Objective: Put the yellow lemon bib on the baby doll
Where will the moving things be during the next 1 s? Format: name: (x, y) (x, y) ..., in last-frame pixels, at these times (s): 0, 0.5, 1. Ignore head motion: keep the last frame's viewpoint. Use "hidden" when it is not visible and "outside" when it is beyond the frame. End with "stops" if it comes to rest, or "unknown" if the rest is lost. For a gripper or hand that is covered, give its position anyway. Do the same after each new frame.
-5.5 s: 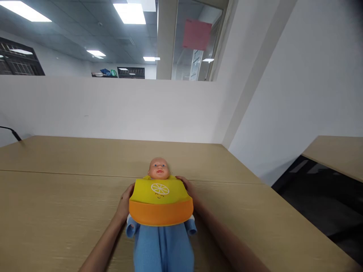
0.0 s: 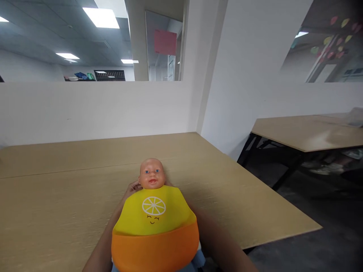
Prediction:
yellow lemon bib with orange pocket: (154, 225) (155, 221) (156, 217)

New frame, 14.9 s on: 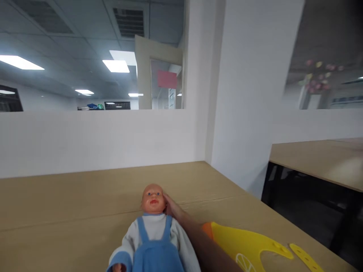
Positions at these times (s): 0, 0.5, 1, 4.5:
baby doll in blue overalls: (154, 253) (155, 235) (154, 243) hidden

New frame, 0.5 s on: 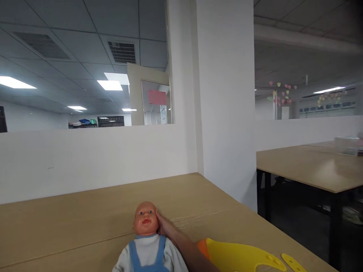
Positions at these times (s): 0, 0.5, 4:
baby doll in blue overalls: (147, 261) (147, 271) hidden

